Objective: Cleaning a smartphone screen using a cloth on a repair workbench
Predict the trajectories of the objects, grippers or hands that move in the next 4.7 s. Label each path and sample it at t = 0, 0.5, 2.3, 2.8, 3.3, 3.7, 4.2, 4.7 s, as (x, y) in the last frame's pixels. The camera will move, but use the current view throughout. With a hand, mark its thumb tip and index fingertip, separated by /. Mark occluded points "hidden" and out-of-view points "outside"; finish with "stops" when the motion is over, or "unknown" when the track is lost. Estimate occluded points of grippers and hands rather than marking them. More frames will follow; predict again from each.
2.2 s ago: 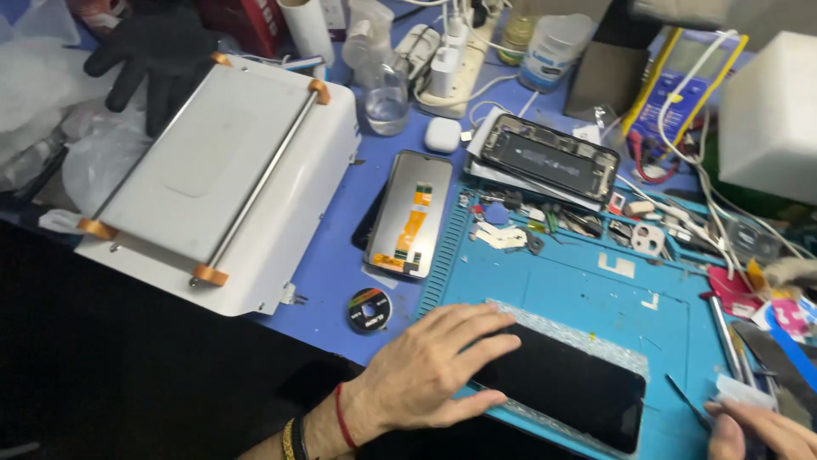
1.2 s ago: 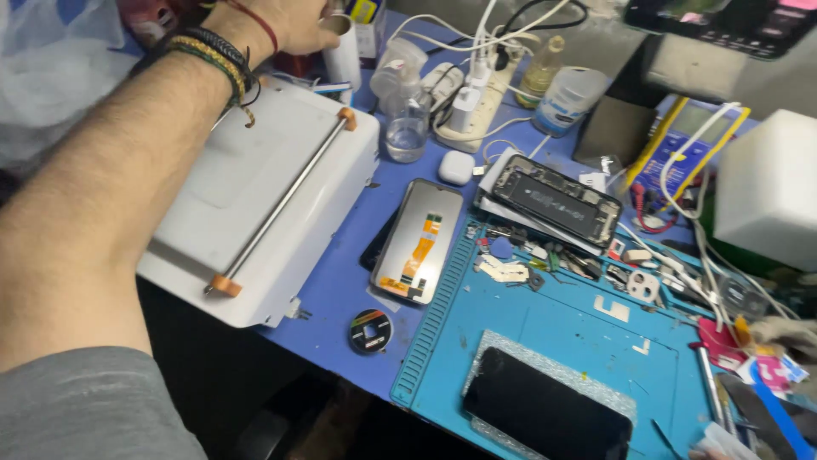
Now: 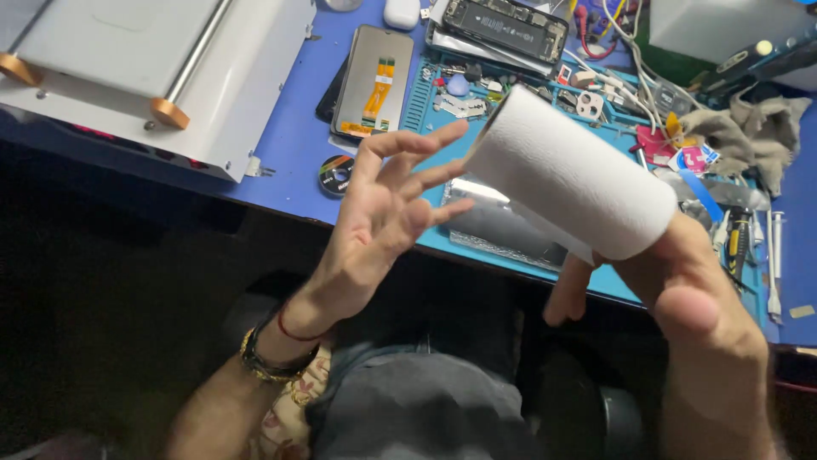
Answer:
white paper roll: (571, 172) (506, 300) outside outside outside hidden hidden hidden
white tissue piece: hidden hidden hidden hidden (321, 259) (444, 273) (494, 320) (511, 282)
left hand: (427, 214)/(432, 151) (448, 278)/(471, 251) unknown
right hand: (653, 329)/(559, 199) outside/(502, 315) outside outside outside (440, 317)/(444, 267) (528, 328)/(524, 301) (520, 308)/(499, 287)

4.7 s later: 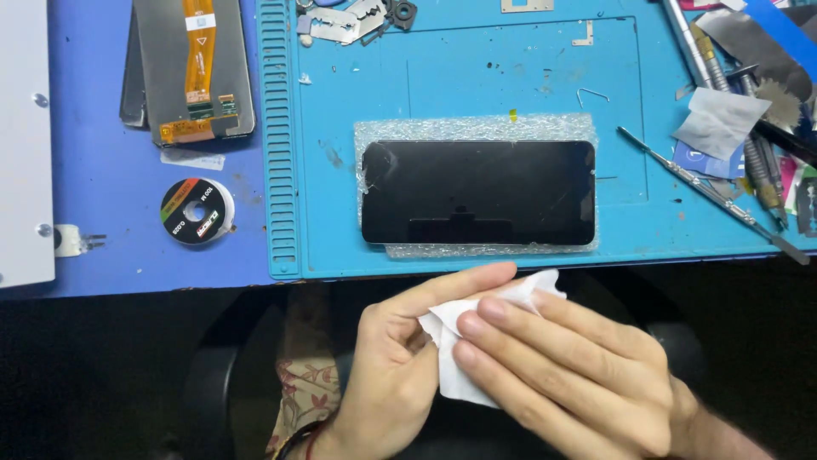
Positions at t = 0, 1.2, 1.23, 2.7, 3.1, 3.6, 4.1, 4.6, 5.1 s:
white tissue piece: (483, 332) (639, 233) (634, 209) (561, 174) (554, 161) (549, 140) (559, 126) (570, 143) (552, 178)
left hand: (482, 327)/(503, 274) (476, 313)/(454, 282) (472, 295)/(438, 233) (476, 236)/(424, 111) (476, 236)/(423, 108) (474, 237)/(426, 110) (474, 237)/(426, 106) (474, 240)/(433, 108) (477, 252)/(433, 109)
right hand: (505, 379)/(464, 347) (652, 253)/(664, 217) (644, 236)/(640, 203) (568, 227)/(539, 175) (547, 217)/(531, 157) (551, 193)/(526, 147) (582, 171)/(532, 126) (602, 195)/(549, 147) (566, 235)/(532, 183)

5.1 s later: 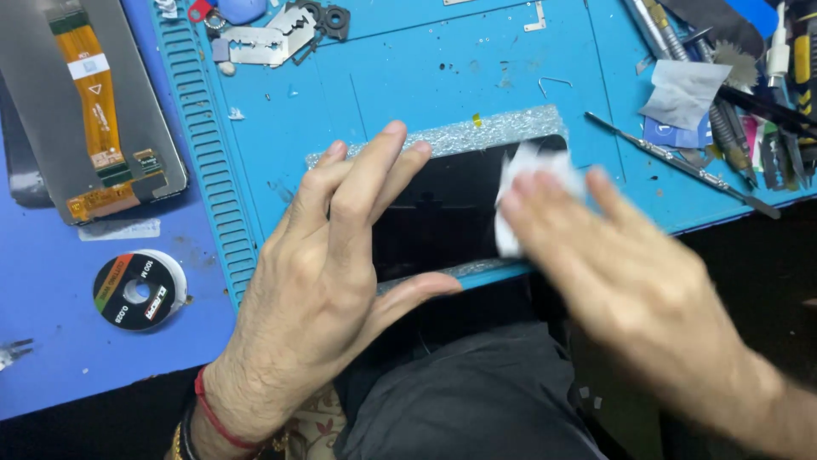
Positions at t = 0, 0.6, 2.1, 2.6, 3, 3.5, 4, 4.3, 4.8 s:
white tissue piece: (534, 194) (485, 258) outside outside outside outside (349, 330) (671, 179) (549, 226)
right hand: (557, 252)/(514, 203) (485, 302)/(456, 270) unknown

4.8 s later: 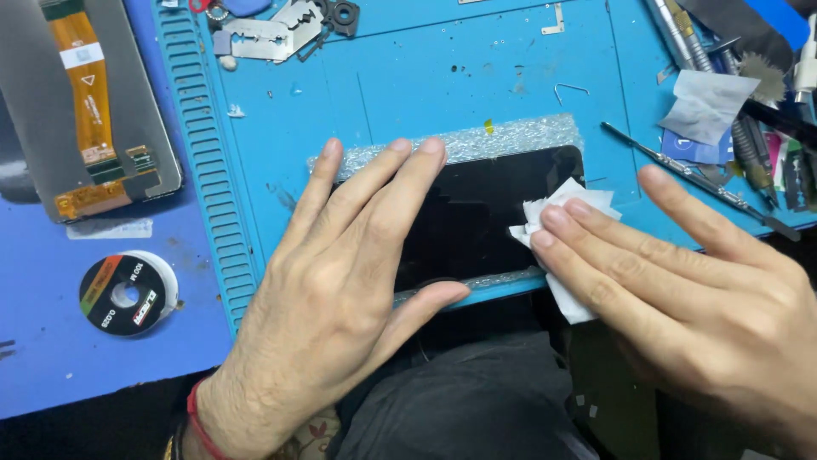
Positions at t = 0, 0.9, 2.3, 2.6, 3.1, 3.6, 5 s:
white tissue piece: (564, 240) (517, 240) (530, 184) (506, 181) (539, 192) (536, 189) (380, 292)
left hand: (472, 283)/(430, 163) (476, 287)/(422, 158) (473, 294)/(421, 164) (471, 294)/(418, 157) (470, 302)/(408, 152) (466, 301)/(409, 156) (423, 327)/(278, 166)
right hand: (589, 295)/(532, 237) (549, 302)/(497, 249) (556, 237)/(514, 180) (514, 226)/(480, 182) (554, 231)/(516, 186) (584, 215)/(512, 179) (409, 353)/(365, 299)

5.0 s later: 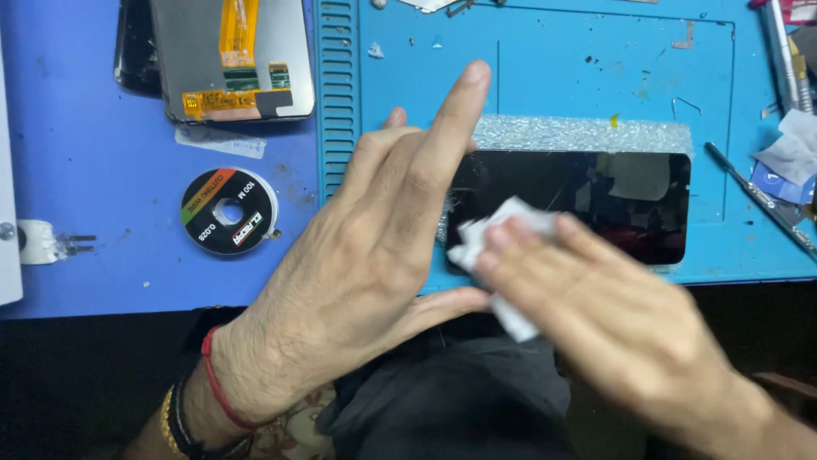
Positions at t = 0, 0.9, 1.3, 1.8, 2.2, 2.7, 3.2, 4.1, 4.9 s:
white tissue piece: (504, 259) (512, 175) (486, 228) (508, 210) (489, 169) (507, 191) (578, 221) (503, 246) (514, 211)
left hand: (509, 306)/(473, 111) (499, 310)/(458, 83) (491, 306)/(446, 79) (488, 303)/(441, 73) (493, 306)/(442, 69) (491, 302)/(458, 71) (491, 290)/(452, 78) (489, 294)/(469, 93) (486, 287)/(437, 132)
right hand: (526, 323)/(489, 264) (542, 223)/(494, 171) (507, 286)/(464, 224) (547, 244)/(487, 199) (515, 199)/(465, 157) (527, 248)/(481, 179) (595, 286)/(552, 218) (509, 291)/(474, 241) (559, 230)/(497, 202)

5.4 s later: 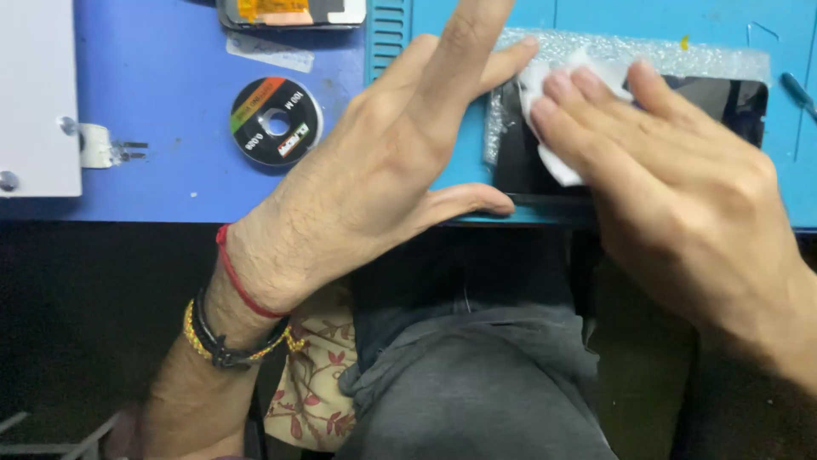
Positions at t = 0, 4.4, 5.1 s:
white tissue piece: (566, 115) (570, 152) (665, 173)
left hand: (515, 218)/outside (497, 236)/(469, 126) (520, 233)/(522, 104)
right hand: (603, 145)/(545, 113) (594, 186)/(562, 175) (656, 237)/(626, 194)

